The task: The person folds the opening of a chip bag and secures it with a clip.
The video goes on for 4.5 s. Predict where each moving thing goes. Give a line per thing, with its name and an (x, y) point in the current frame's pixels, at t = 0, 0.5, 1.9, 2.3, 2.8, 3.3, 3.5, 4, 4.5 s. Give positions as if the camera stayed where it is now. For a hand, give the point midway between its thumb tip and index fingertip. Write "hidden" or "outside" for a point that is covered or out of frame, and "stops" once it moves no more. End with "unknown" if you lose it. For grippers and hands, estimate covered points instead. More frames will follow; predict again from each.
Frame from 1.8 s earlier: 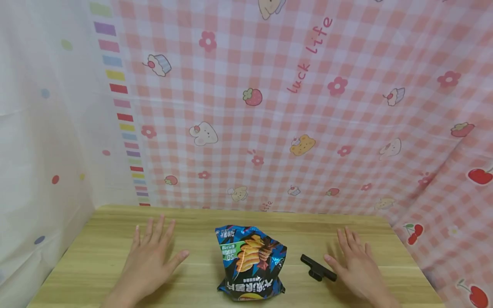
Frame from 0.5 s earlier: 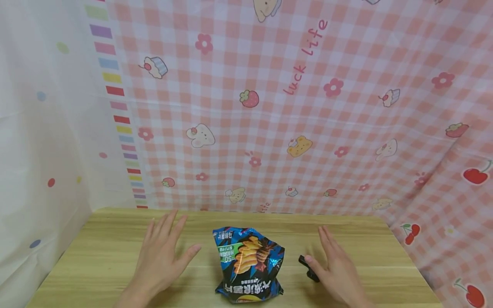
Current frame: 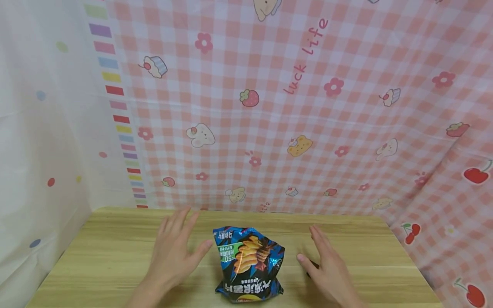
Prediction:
left hand: (206, 222) (221, 219) (248, 228) (248, 227) (248, 228) (249, 229) (248, 229) (248, 232) (253, 231)
right hand: (299, 234) (291, 235) (271, 244) (273, 247) (275, 247) (276, 249) (276, 250) (278, 247) (275, 250)

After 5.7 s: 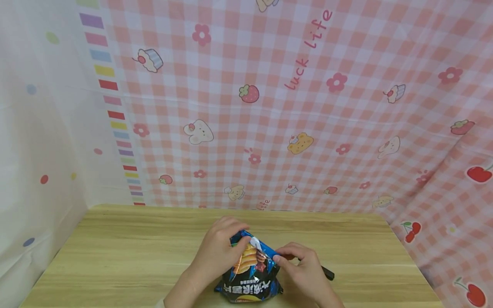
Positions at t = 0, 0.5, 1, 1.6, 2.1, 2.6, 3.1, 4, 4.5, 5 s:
black bag clip: (324, 271) (324, 271) (324, 271) (324, 271) (324, 271) (324, 271) (310, 273) (309, 270) (309, 265) (302, 257)
right hand: (271, 250) (272, 250) (272, 250) (285, 246) (297, 252) (302, 259) (302, 264) (306, 265) (307, 260) (306, 248)

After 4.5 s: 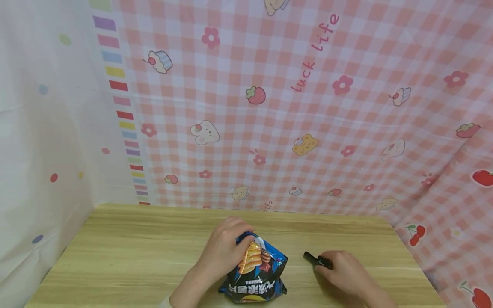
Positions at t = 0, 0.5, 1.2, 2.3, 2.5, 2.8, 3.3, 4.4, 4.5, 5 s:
black bag clip: (320, 262) (315, 253) (305, 247) (292, 240) (291, 241) (288, 242) (288, 245) (285, 244) (285, 244) (280, 242)
right hand: (311, 261) (310, 249) (303, 243) (289, 239) (289, 239) (287, 241) (285, 245) (281, 245) (280, 245) (277, 242)

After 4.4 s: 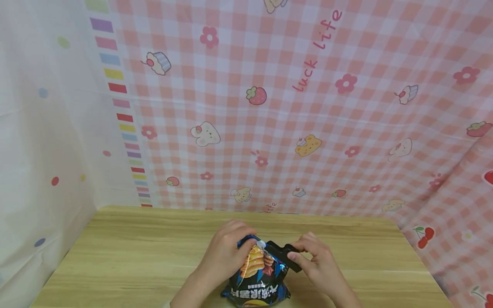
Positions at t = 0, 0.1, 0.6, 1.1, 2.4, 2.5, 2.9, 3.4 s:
black bag clip: (284, 255) (284, 255) (279, 252) (276, 250) (271, 248) stops
right hand: (283, 248) (283, 248) (279, 245) (277, 242) (271, 240) (271, 240) (271, 239) (277, 233)

